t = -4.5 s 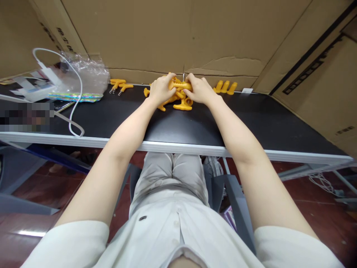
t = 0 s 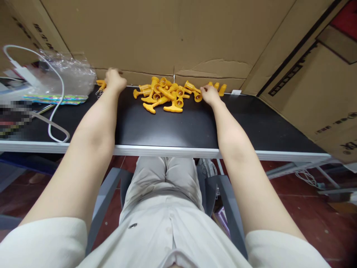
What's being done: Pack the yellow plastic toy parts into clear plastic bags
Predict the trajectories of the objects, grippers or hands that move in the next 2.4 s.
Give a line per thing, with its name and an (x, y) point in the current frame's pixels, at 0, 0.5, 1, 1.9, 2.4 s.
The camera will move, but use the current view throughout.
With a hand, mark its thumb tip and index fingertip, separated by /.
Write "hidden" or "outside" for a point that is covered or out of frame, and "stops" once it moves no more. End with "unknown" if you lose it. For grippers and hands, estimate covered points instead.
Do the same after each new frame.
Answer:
yellow sheathed corkscrew: (191, 87) (191, 87) (189, 86) (183, 83) (169, 82)
left hand: (129, 81)/(124, 76) (154, 80)/(154, 75) (160, 86)/(164, 81) (161, 89)/(165, 85) (169, 92)/(171, 76)

